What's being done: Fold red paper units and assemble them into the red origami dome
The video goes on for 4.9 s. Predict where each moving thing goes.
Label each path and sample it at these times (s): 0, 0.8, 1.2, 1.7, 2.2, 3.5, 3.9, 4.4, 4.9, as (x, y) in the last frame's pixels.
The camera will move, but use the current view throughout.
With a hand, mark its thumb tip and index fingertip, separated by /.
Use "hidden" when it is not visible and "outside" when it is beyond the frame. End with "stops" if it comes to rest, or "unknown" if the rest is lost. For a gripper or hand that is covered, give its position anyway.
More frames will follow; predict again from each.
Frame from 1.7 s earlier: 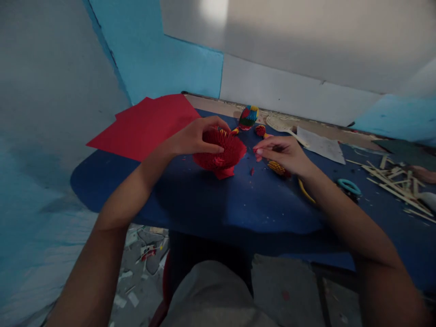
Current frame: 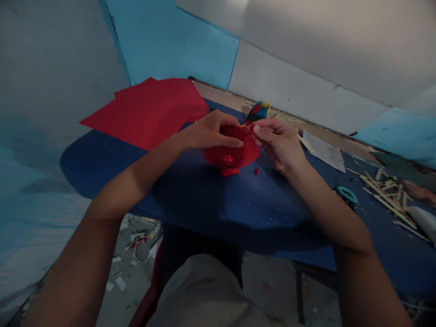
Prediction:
left hand: (246, 145)/(240, 141) (247, 144)/(241, 140) (248, 145)/(240, 141) (245, 143)/(240, 138) (243, 145)/(244, 135) (244, 147)/(242, 135) (244, 148)/(237, 128) stops
right hand: (252, 125)/(254, 125) (248, 126)/(252, 129) (248, 125)/(251, 126) (247, 125)/(251, 127) (247, 126)/(249, 129) (245, 132)/(247, 132) (244, 130)/(246, 134) (247, 128)/(248, 130) (243, 133)/(248, 132)

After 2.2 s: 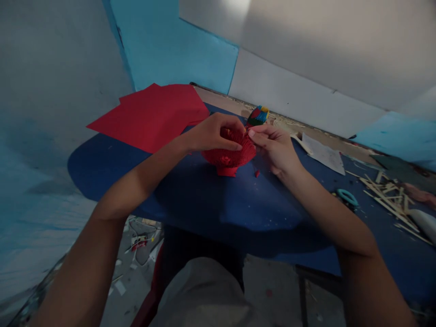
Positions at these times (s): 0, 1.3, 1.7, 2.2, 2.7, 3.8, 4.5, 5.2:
small folded red paper unit: (257, 174) (257, 174) (257, 174) (257, 174) (257, 174) (255, 173) (261, 137) (254, 133)
left hand: (243, 148)/(244, 139) (244, 150)/(242, 138) (244, 151)/(238, 131) (245, 149)/(237, 132) (244, 152)/(239, 132) (242, 152)/(243, 137) (241, 150)/(255, 132) (242, 149)/(251, 135)
right hand: (247, 130)/(249, 132) (245, 136)/(247, 136) (244, 134)/(246, 138) (247, 132)/(248, 133) (243, 137)/(248, 136) (257, 174)/(259, 173) (262, 138)/(257, 140) (255, 132)/(254, 131)

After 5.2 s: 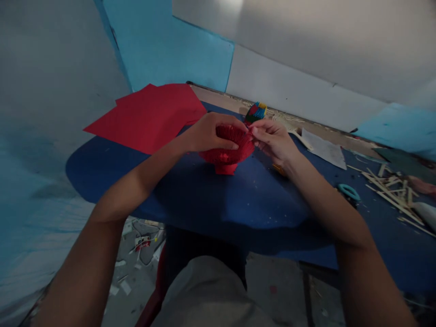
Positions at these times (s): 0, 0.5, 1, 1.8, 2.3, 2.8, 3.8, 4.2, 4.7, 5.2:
red origami dome: (227, 146) (227, 147) (226, 147) (226, 147) (226, 146) (224, 145) (256, 152) (255, 153) (253, 156) (263, 141)
small folded red paper unit: (250, 130) (248, 131) (247, 131) (245, 132) (244, 132) (241, 132) hidden hidden hidden hidden
left hand: (238, 146)/(247, 133) (238, 147)/(246, 132) (238, 147)/(246, 134) (239, 149)/(243, 134) (239, 146)/(241, 132) (238, 145)/(239, 130) (270, 132)/(259, 135) (266, 133)/(258, 139) (263, 145)/(252, 146) unknown
right hand: (251, 129)/(251, 129) (247, 130)/(249, 130) (247, 130)/(248, 129) (243, 134)/(245, 134) (244, 133)/(248, 135) (239, 137)/(247, 131) (259, 150)/(266, 139) (256, 150)/(263, 140) (254, 157)/(259, 146) (275, 141)/(280, 131)

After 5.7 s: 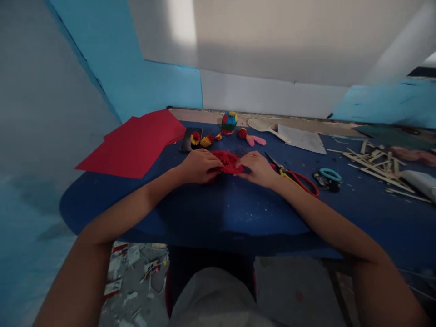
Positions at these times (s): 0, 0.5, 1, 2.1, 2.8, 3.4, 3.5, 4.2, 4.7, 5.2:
red origami dome: (225, 163) (221, 163) (222, 164) (233, 153) (231, 153) (232, 154) (232, 154) (239, 147) (235, 148) (236, 151)
left hand: (220, 174)/(222, 168) (229, 183)/(228, 175) (230, 182)/(226, 179) (222, 154)/(221, 146) (220, 151)/(220, 142) (214, 140)/(218, 146) (213, 137)/(218, 145) (218, 143)/(221, 143) (206, 153)/(206, 150) (209, 158)/(204, 162)
right hand: (234, 173)/(235, 168) (234, 181)/(230, 178) (235, 181)/(230, 183) (250, 147)/(244, 149) (246, 149)/(245, 146) (243, 159)/(242, 145) (243, 159)/(242, 145) (250, 148)/(252, 141) (245, 139)/(245, 135) unknown

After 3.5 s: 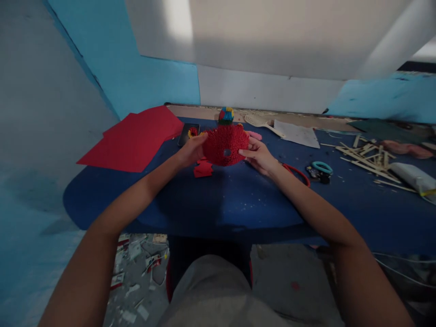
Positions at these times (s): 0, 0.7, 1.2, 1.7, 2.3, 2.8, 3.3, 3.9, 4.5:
red origami dome: (225, 145) (233, 140) (231, 142) (231, 145) (232, 150) stops
small red paper rectangle: (202, 157) (202, 157) (202, 157) (206, 154) (225, 131) (230, 142) (234, 140) (235, 142) (232, 140)
left hand: (209, 131)/(214, 140) (214, 137)/(218, 138) (203, 148)/(204, 145) (207, 153)/(201, 156) (217, 131)/(221, 121) (227, 142)/(223, 149) (232, 147)/(228, 144) (233, 146)/(231, 144) (229, 142)/(227, 149)
right hand: (238, 152)/(237, 139) (245, 142)/(248, 135) (242, 134)/(242, 130) unknown

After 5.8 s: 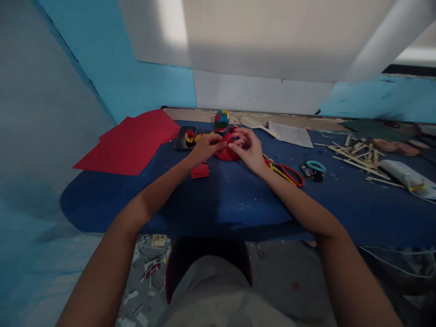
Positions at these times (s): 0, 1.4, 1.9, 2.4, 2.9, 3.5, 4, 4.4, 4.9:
left hand: (229, 145)/(225, 150) (223, 145)/(227, 148) (227, 145)/(228, 145) (229, 143)/(230, 142) (225, 141)/(225, 144) (230, 147)/(225, 150) (225, 142)/(224, 144) (220, 147)/(222, 152) (221, 143)/(223, 147)
right hand: (228, 145)/(231, 134) (228, 148)/(228, 151) (227, 147)/(229, 141) (231, 142)/(230, 143) (230, 144)/(232, 141) (222, 154)/(222, 147) (232, 143)/(232, 141) (229, 148)/(226, 148) (230, 149)/(225, 151)

